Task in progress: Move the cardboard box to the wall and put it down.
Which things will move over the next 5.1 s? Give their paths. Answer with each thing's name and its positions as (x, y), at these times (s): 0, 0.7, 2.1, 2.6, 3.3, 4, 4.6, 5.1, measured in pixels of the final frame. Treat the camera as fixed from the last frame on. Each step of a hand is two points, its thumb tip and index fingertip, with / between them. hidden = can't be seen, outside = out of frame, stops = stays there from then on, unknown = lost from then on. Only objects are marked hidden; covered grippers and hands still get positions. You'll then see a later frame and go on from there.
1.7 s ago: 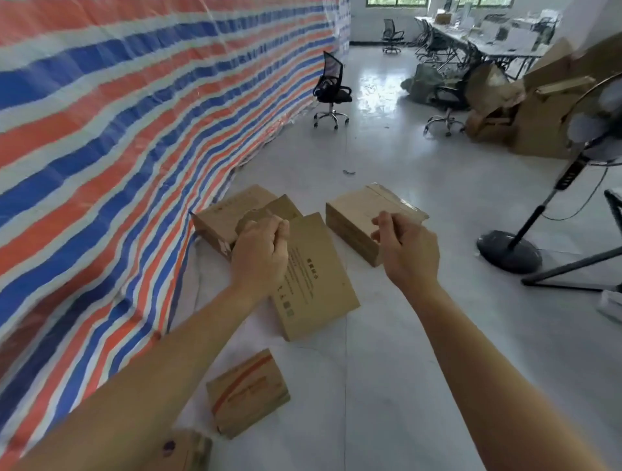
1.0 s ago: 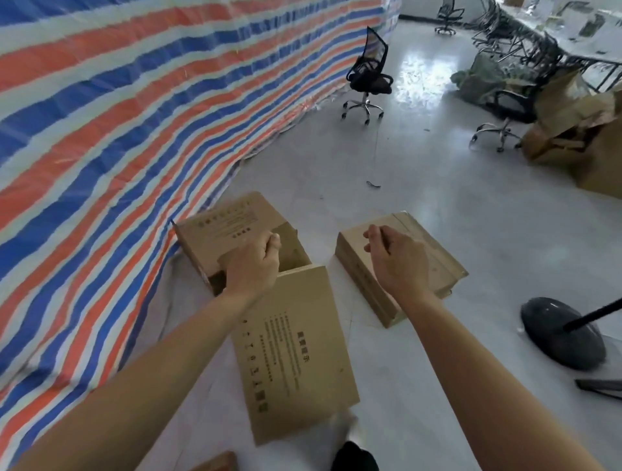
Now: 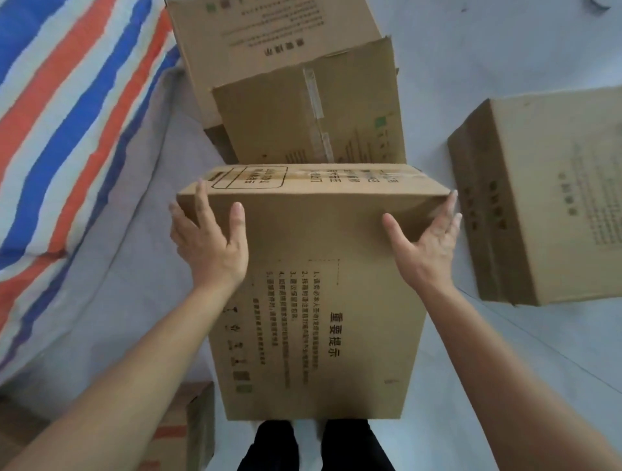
large cardboard box with black print: (316, 291) (248, 228) hidden hidden hidden hidden hidden hidden

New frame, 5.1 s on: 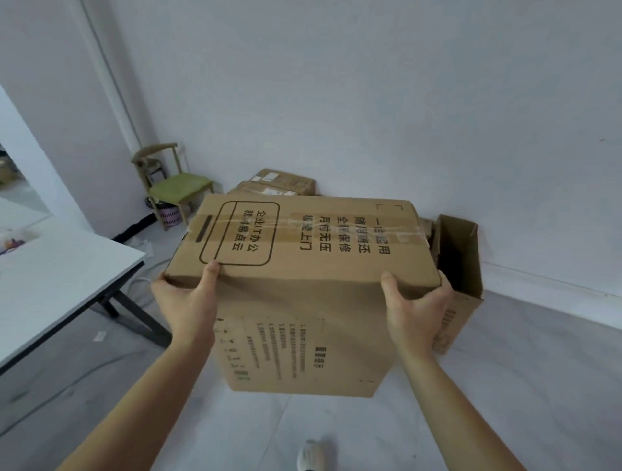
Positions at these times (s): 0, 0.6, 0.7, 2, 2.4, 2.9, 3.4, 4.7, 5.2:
large cardboard box with black print: (303, 286) (241, 207) (236, 205) (241, 214) (242, 211) (239, 210) (239, 210) hidden hidden
left hand: (214, 258)/(183, 266) (188, 176)/(170, 185) (187, 174)/(171, 180) (223, 216)/(204, 221) (233, 215)/(229, 220) (231, 204)/(229, 210) (257, 101)/(251, 110) outside unknown
right hand: (382, 273)/(435, 266) (277, 173)/(312, 176) (267, 174)/(298, 177) (257, 230)/(271, 238) (254, 221)/(267, 225) (263, 205)/(274, 208) (281, 116)/(285, 125) outside unknown

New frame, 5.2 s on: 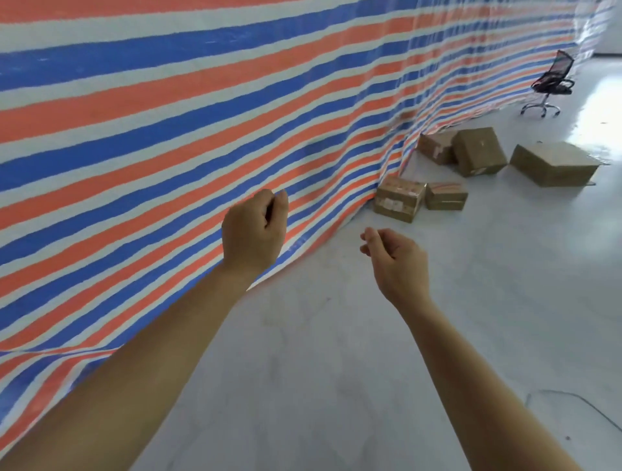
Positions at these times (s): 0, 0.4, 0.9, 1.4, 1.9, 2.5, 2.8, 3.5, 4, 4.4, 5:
cardboard box with red calligraphy and blue label: (399, 198) (399, 198) (399, 198) (399, 198) (399, 198) (399, 198) (399, 198) (402, 197) (414, 150) (413, 119) (379, 129)
left hand: (280, 193)/(279, 223) (351, 140)/(346, 157) (444, 98)/(438, 111) (476, 75)/(466, 91) (449, 72)/(447, 78) (430, 92)/(431, 99) (412, 129)/(411, 135) (390, 181)/(383, 185) (399, 129)/(391, 139) (403, 98)/(392, 112) (385, 113)/(384, 125)
right hand: (368, 229)/(362, 237) (404, 169)/(398, 178) (487, 118)/(479, 130) (506, 98)/(500, 111) (473, 85)/(469, 94) (451, 101)/(450, 108) (435, 134)/(435, 139) (414, 185)/(426, 185) (427, 134)/(440, 134) (428, 102)/(437, 101) (391, 103)/(387, 96)

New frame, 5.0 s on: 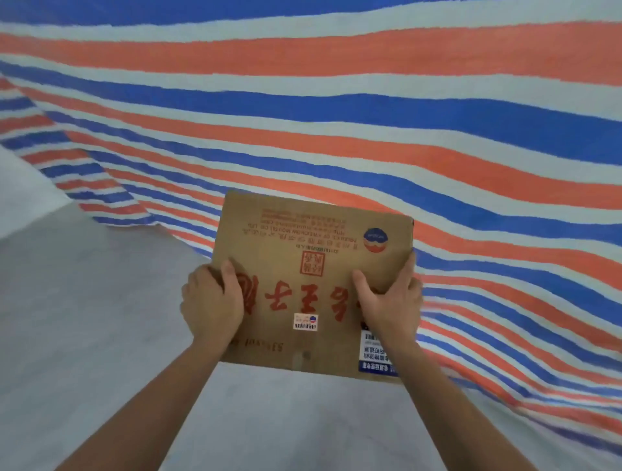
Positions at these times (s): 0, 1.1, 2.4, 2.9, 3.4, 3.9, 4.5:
cardboard box with red calligraphy and blue label: (311, 285) outside outside outside outside outside outside
left hand: (225, 259)/(217, 275) outside outside outside outside outside outside
right hand: (357, 268)/(414, 249) outside outside outside outside outside outside

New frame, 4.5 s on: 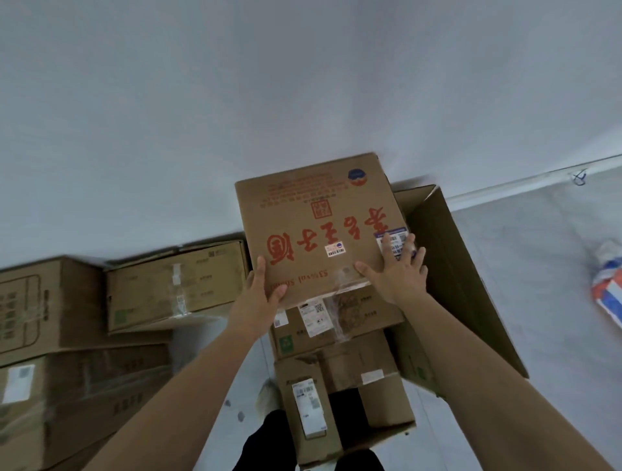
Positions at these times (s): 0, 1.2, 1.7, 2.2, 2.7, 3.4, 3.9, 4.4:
cardboard box with red calligraphy and blue label: (321, 228) (356, 269) stops

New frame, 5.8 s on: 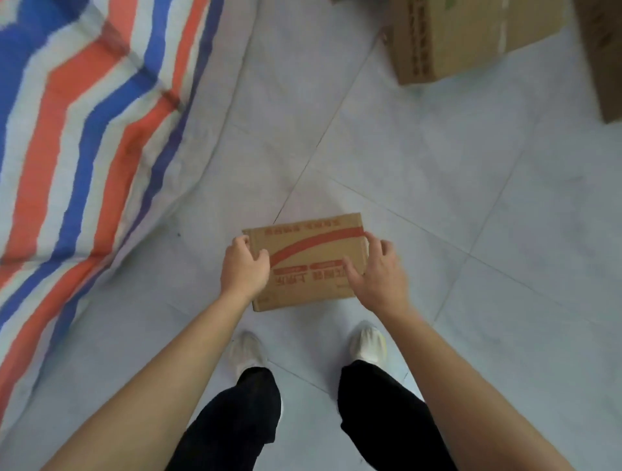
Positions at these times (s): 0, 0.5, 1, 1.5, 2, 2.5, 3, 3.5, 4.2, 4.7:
small cardboard box with red curved stripe: (306, 261) (306, 262) outside hidden hidden hidden hidden hidden hidden hidden
left hand: (263, 248)/(246, 239) (263, 267)/(244, 258) unknown
right hand: (345, 257)/(367, 232) (330, 261)/(375, 239) unknown

